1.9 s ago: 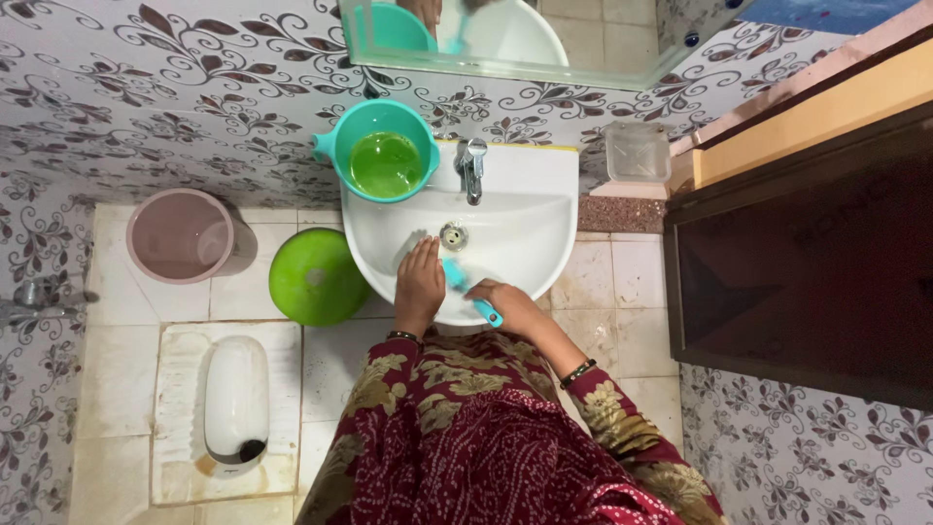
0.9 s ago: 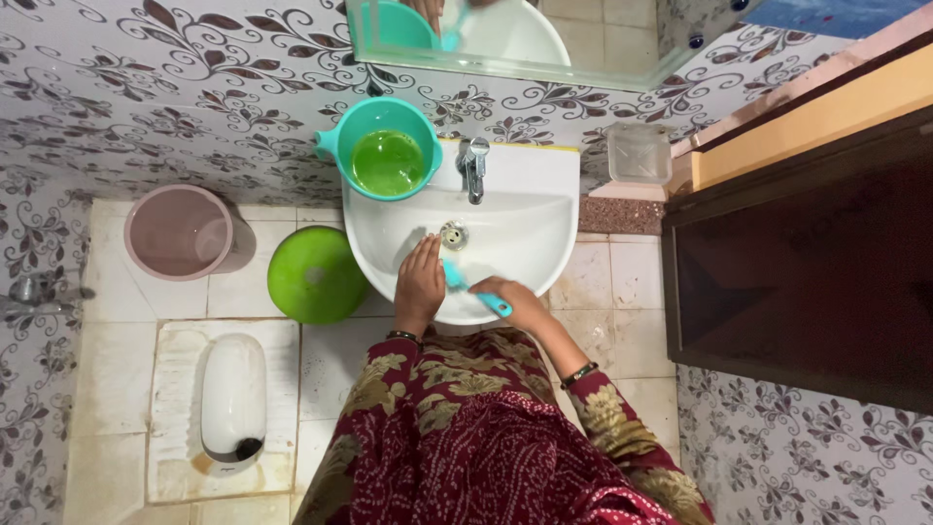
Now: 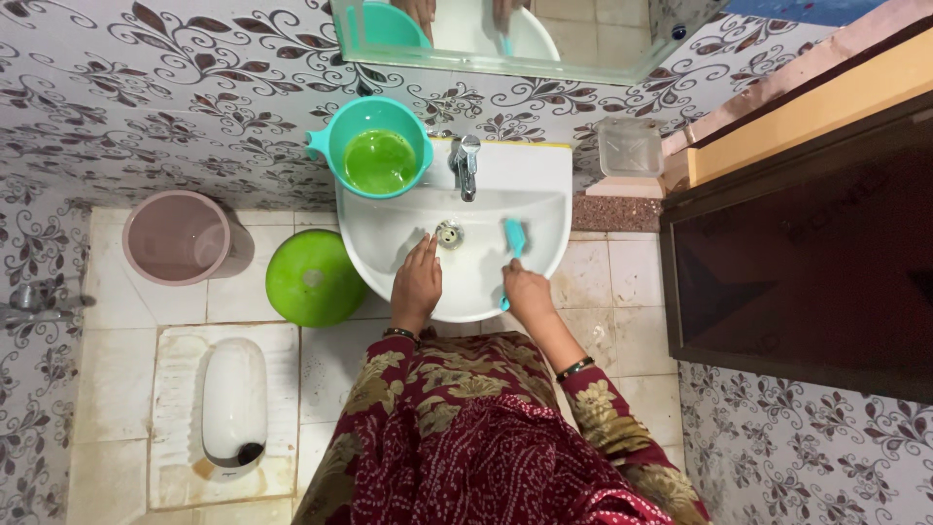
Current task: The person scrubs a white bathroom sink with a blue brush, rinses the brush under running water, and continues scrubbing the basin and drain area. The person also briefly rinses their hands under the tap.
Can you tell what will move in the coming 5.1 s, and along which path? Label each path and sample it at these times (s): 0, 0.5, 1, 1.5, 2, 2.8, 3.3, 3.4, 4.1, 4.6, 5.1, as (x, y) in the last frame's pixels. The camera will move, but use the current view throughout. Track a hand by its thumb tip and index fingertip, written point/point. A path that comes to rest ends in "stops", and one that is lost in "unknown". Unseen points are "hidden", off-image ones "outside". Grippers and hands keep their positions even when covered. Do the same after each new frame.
blue scrub brush: (515, 258) (469, 293) (474, 283) (507, 247) (499, 246) (499, 261) (504, 267) (469, 290) (487, 277) (467, 295) (475, 265)
right hand: (509, 290)/(505, 277) (486, 302)/(474, 294) (492, 294)/(475, 284) (514, 285)/(496, 264) (509, 271)/(495, 259) (507, 288)/(492, 275) (503, 292)/(497, 283) (488, 305)/(474, 295) (497, 297)/(483, 286) (481, 299)/(466, 292) (485, 293)/(465, 278)

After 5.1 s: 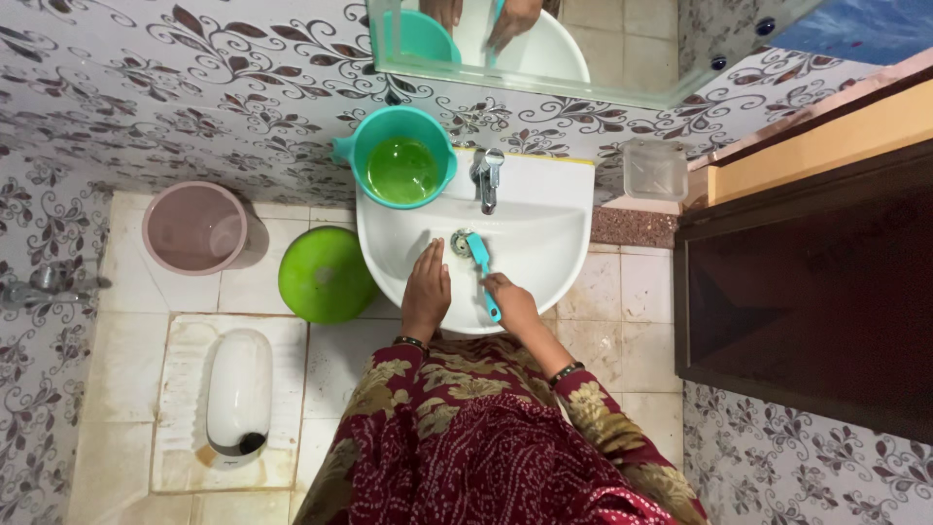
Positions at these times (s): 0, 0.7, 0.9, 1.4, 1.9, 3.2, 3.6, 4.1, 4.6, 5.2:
blue scrub brush: (485, 276) (479, 295) (506, 278) (475, 306) (505, 276) (512, 278) (504, 280) (477, 304) (472, 266) (480, 256)
right hand: (494, 304)/(474, 288) (492, 303)/(480, 294) (507, 304)/(496, 288) (490, 314)/(473, 303) (507, 298)/(495, 289) (513, 304)/(503, 290) (510, 301)/(498, 289) (488, 308)/(469, 297) (489, 292)/(467, 273) (492, 268)/(475, 262)

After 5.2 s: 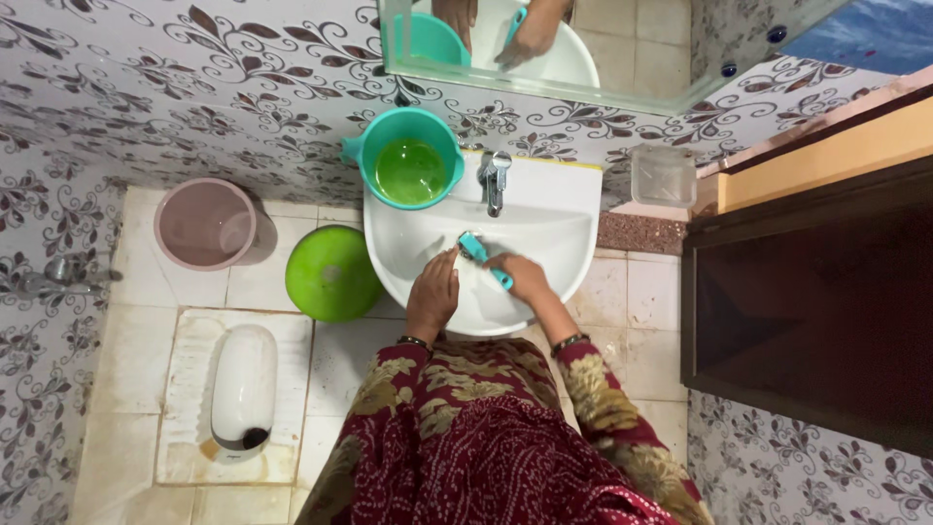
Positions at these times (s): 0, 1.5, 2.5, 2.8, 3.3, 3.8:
blue scrub brush: (487, 261) (492, 300) (506, 285) (536, 267) (507, 289) (482, 309)
right hand: (498, 274)/(481, 267) (505, 309)/(489, 298) (508, 305)/(499, 294) (525, 302)/(520, 289) (508, 308)/(501, 299) (493, 313)/(477, 304)

